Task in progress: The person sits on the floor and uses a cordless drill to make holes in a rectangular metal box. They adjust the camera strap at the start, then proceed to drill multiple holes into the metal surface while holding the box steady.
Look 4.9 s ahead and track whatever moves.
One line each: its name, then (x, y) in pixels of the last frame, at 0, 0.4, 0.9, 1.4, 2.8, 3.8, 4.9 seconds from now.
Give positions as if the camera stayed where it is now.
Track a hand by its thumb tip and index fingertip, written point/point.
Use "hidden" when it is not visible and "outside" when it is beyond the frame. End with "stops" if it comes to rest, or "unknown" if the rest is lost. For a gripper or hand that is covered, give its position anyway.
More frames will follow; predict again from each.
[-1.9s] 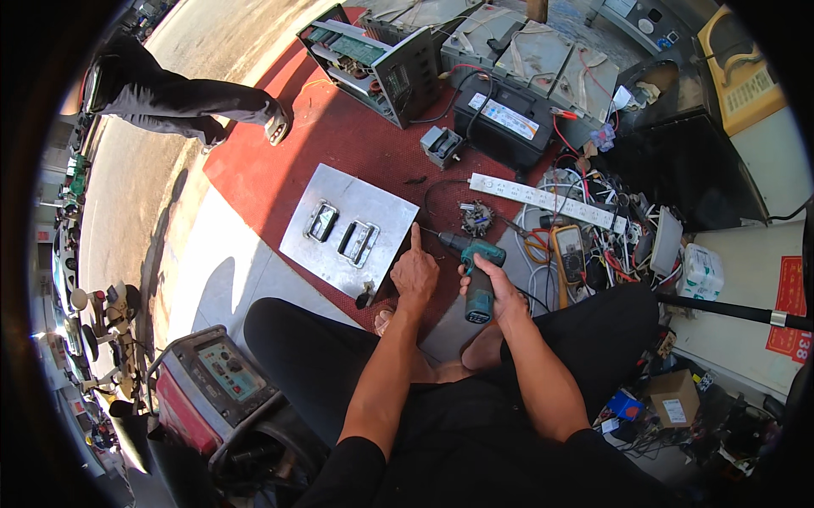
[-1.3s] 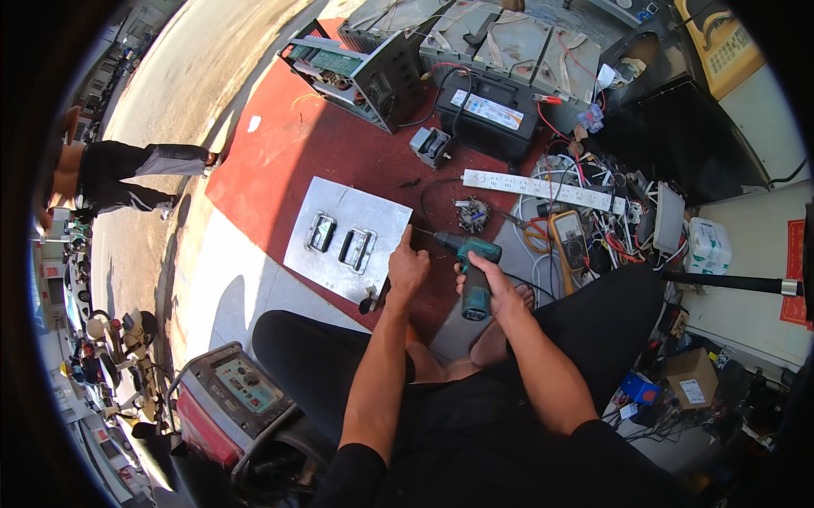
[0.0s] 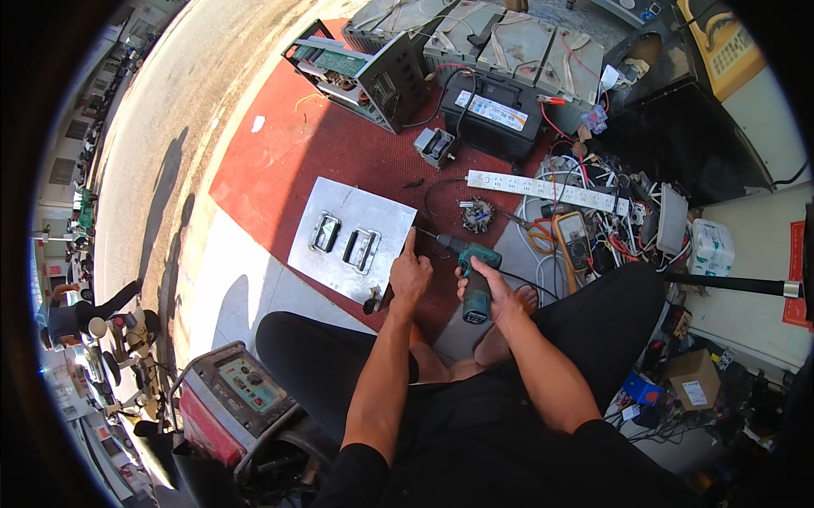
teal cordless drill: (476, 263) (476, 264) (476, 264) (485, 266) (598, 257) (599, 275) (565, 269)
scissors with orange and red handles: (533, 229) (533, 229) (533, 229) (533, 229) (533, 229) (505, 234) (474, 270)
left hand: (420, 258)/(409, 228) (425, 256)/(408, 225) (428, 259)/(410, 234) (446, 275)/(447, 269) (529, 250)/(529, 243) (512, 252)/(505, 252) (477, 291)/(472, 289)
right hand: (474, 255)/(464, 264) (472, 257)/(463, 265) (474, 256)/(463, 266) (479, 260)/(472, 269) (612, 260)/(581, 272) (602, 276)/(576, 284) (557, 274)/(542, 277)

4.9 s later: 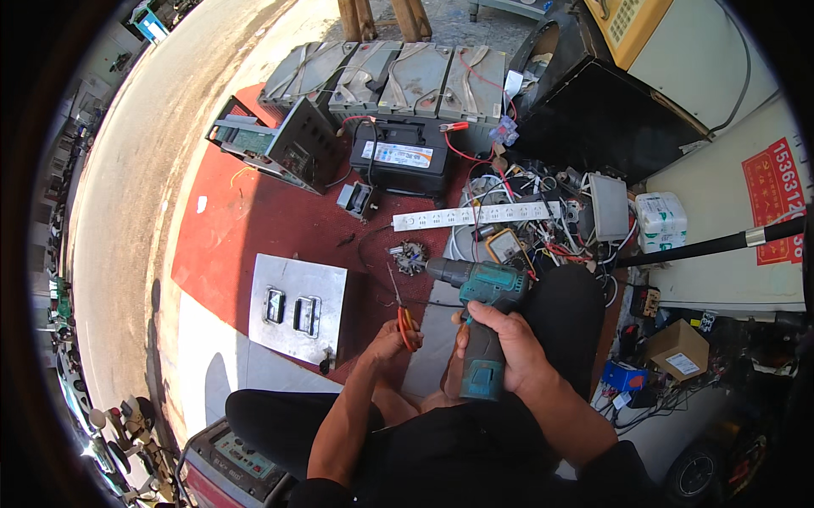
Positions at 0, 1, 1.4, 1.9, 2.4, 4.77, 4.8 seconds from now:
teal cordless drill: (483, 300) (405, 303) (404, 304) (405, 303) (406, 304) (470, 305) (473, 303)
scissors with orange and red handles: (403, 317) (336, 337) (337, 336) (336, 336) (335, 336) (396, 346) (401, 345)
left hand: (422, 331)/(418, 330) (351, 335)/(352, 337) (349, 331)/(352, 333) (351, 331)/(353, 333) (350, 331)/(352, 333) (410, 348)/(407, 352) (417, 349)/(415, 354)
right hand: (474, 307)/(463, 313) (396, 299)/(392, 308) (396, 299)/(391, 307) (396, 299)/(393, 306) (396, 299)/(392, 307) (459, 301)/(460, 306) (464, 301)/(465, 307)

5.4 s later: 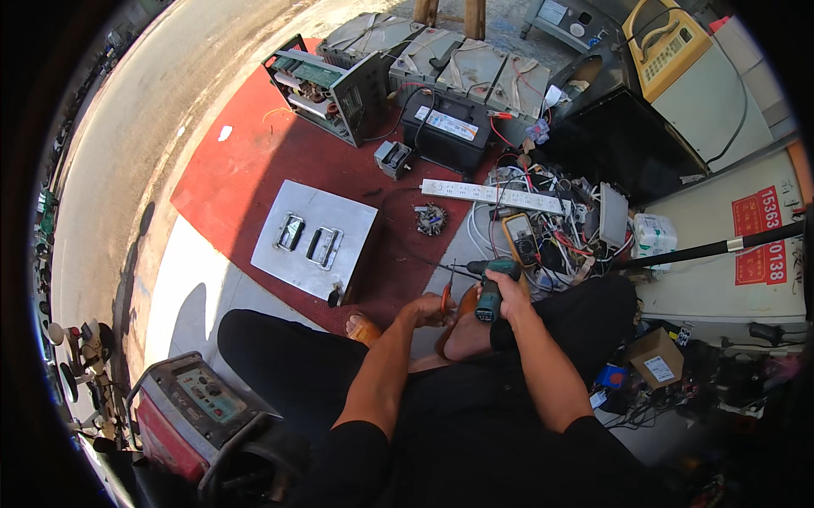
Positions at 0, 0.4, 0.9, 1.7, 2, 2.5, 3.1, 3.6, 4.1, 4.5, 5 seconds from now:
teal cordless drill: (493, 277) (496, 278) (491, 280) (490, 259) (453, 264) (465, 271) (460, 268) (363, 236) (239, 344) (270, 332) (268, 324)
scissors with orange and red handles: (446, 295) (447, 297) (442, 292) (423, 320) (418, 329) (406, 335) stops
left hand: (455, 305)/(455, 308) (458, 307)/(455, 314) (456, 299)/(453, 306) (419, 338)/(417, 331) (421, 334)/(421, 330) (364, 293)/(345, 286) (336, 286)/(333, 281) (357, 269)/(337, 240) (248, 340)/(246, 327) (269, 323)/(279, 321) (270, 314)/(279, 315)
right hand: (486, 269)/(483, 274) (490, 269)/(486, 274) (484, 273)/(480, 280) (482, 249)/(480, 252) (450, 247)/(450, 250) (455, 257)/(454, 267) (448, 256)/(447, 264) (356, 264)/(359, 225) (390, 317)/(399, 318) (379, 266)/(386, 231) (372, 277)/(360, 238)

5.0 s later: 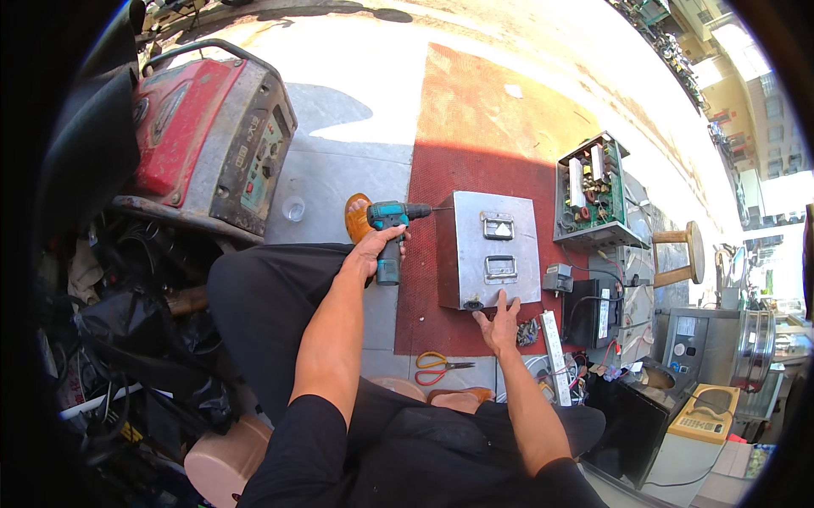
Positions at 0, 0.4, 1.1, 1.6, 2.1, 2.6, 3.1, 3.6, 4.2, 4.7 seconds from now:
scissors with orange and red handles: (440, 368) (440, 368) (440, 368) (440, 368) (440, 368) (445, 363) (493, 287) (456, 234) stops
left hand: (404, 226)/(405, 235) (404, 225)/(406, 234) (398, 210)/(398, 214) (397, 214)/(397, 218) (397, 214)/(398, 218) (397, 228)/(380, 236) (405, 226)/(383, 234) stops
right hand: (478, 315)/(506, 290) (476, 314)/(506, 290) (474, 316)/(506, 291) (473, 317)/(505, 292) (440, 374)/(438, 378) (429, 358)/(431, 361) (480, 300)/(485, 304) (450, 234)/(457, 242) stops

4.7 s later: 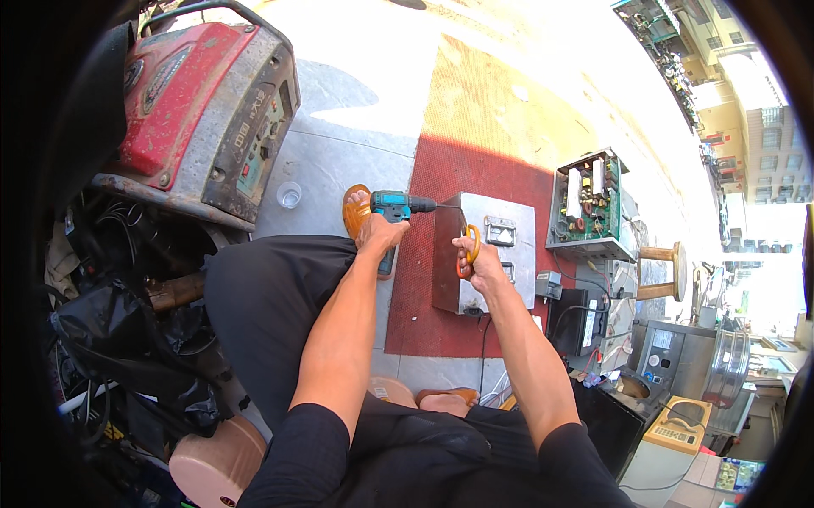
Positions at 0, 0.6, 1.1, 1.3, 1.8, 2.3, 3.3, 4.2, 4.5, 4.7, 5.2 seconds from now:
teal cordless drill: (392, 212) (391, 211) (388, 212) (386, 212) (450, 248) (490, 309) (511, 332) (526, 377) (526, 384) (532, 387) (544, 414)
scissors with orange and red handles: (468, 239) (473, 240) (478, 241) (478, 244) (538, 356) (475, 385) (481, 372) hidden hidden hidden (527, 390)
left hand: (407, 224)/(381, 228) (405, 225)/(381, 227) (405, 225)/(379, 229) (405, 225)/(375, 229) (452, 277)/(426, 265) (491, 337)/(471, 324) (534, 345)/(510, 344) (537, 385)/(529, 391) (532, 397)/(525, 397) (535, 401)/(531, 396) (521, 402)/(528, 374)
right hand: (455, 239)/(461, 246) (462, 243)/(471, 249) (466, 246)/(475, 249) (467, 248)/(475, 251) (523, 361)/(526, 361) (472, 389)/(477, 385) (479, 370)/(482, 380) (502, 381)/(510, 377) (507, 410)/(521, 399) (520, 420)/(530, 400) (531, 420)/(541, 406)

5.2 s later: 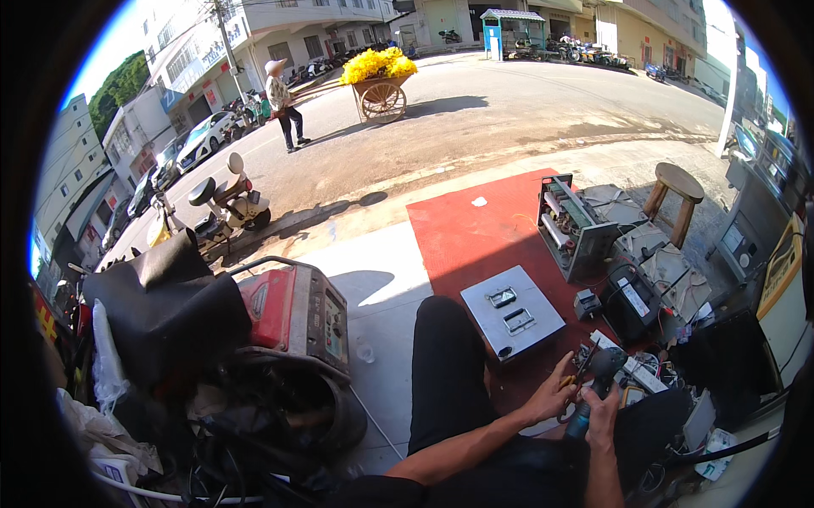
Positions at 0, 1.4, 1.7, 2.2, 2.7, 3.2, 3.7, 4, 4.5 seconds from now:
teal cordless drill: (599, 380) (602, 385) (603, 374) (629, 328) (622, 337) (584, 332) (568, 333) (545, 360) (622, 333)
scissors with orange and red handles: (576, 375) (566, 351) (538, 300) (553, 275) (546, 393) (551, 401) stops
silver metal box with two handles: (513, 314) (513, 314) (513, 314) (513, 314) (513, 314) (513, 314) (517, 302) (519, 299) (559, 315)
left hand: (576, 386)/(575, 364) (562, 332)/(556, 346) (534, 296)/(531, 299) (549, 262)/(545, 275) (550, 380)/(548, 389) (475, 384)/(495, 385) (473, 370)/(488, 361) (424, 362)/(449, 357) (468, 383)/(468, 390)
right hand: (587, 391)/(593, 377) (585, 393)/(593, 387) (597, 382)/(610, 375) (624, 330)/(623, 333) (615, 333)/(611, 336) (573, 337)/(571, 338) (557, 335)/(556, 339) (537, 357)/(534, 359) (615, 333)/(616, 334)

